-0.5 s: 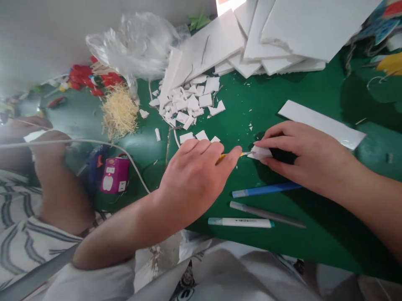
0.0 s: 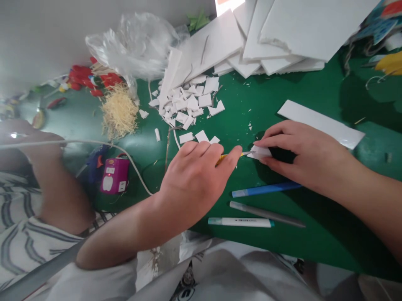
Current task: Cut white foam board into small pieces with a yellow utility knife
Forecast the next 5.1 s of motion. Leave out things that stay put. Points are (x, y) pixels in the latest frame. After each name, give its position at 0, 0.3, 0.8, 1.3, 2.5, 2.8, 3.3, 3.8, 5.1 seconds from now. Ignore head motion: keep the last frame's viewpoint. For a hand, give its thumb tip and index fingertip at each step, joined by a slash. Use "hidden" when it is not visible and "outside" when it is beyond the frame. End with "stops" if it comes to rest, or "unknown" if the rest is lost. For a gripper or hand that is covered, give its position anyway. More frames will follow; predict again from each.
yellow utility knife: (224, 156) (222, 158) (222, 159) (226, 158) (229, 163) (232, 162) (238, 159) hidden (242, 157)
left hand: (226, 156)/(238, 151) (228, 157)/(238, 151) (228, 159)/(237, 152) (227, 157)/(237, 152) (223, 169)/(240, 153) (225, 169)/(244, 154) (230, 166)/(242, 157) (233, 164)/(239, 163) (222, 160)/(230, 159)

